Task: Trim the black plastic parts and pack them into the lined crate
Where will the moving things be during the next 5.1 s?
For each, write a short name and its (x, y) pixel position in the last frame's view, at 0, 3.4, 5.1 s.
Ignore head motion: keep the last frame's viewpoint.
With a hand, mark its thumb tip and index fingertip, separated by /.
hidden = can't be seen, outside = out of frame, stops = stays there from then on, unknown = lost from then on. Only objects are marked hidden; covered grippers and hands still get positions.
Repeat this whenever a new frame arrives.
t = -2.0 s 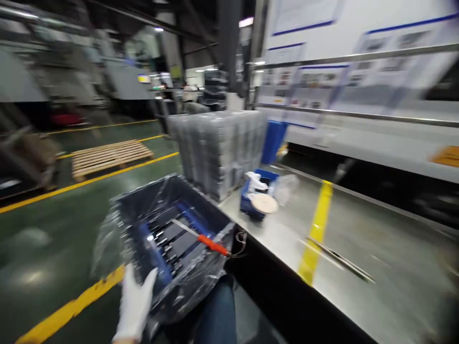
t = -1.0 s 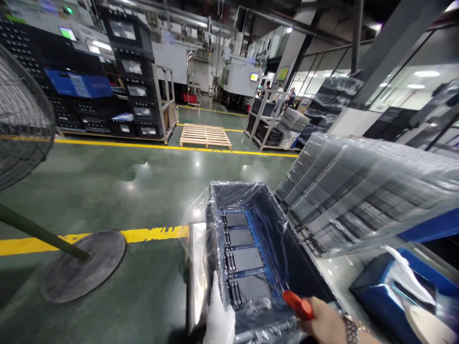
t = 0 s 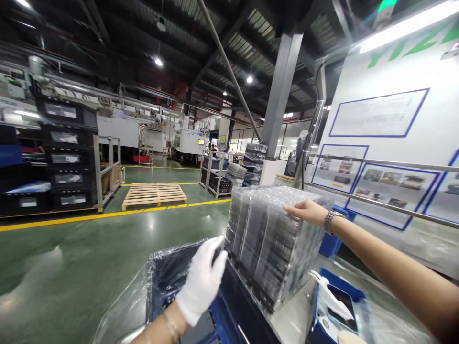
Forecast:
clear plastic tray: (278, 197) outside hidden
left hand: (221, 252)/(221, 238) (171, 320)/(165, 295) unknown

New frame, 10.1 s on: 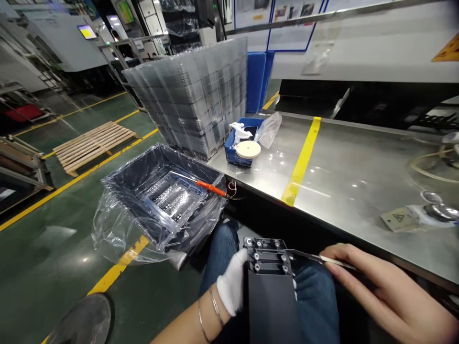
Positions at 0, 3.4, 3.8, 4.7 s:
slim metal trimming knife: (323, 260) (322, 272) (321, 254) (316, 251)
right hand: (326, 268)/(316, 261) (320, 279)/(306, 276) (302, 266)/(305, 264) (316, 265)/(302, 251)

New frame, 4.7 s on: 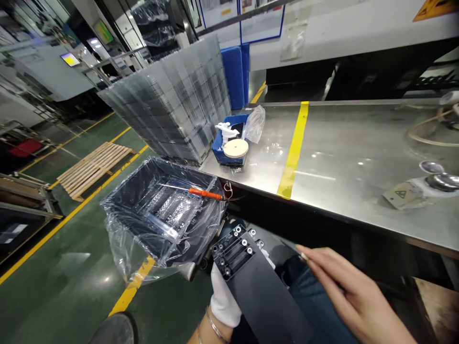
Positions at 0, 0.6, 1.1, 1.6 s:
black plastic housing: hidden (266, 295) (263, 289) (260, 281)
slim metal trimming knife: (301, 254) (282, 260) (284, 270) (291, 264)
right hand: (310, 265)/(296, 250) (291, 267)/(276, 254) (297, 276)/(281, 261) (301, 271)/(285, 258)

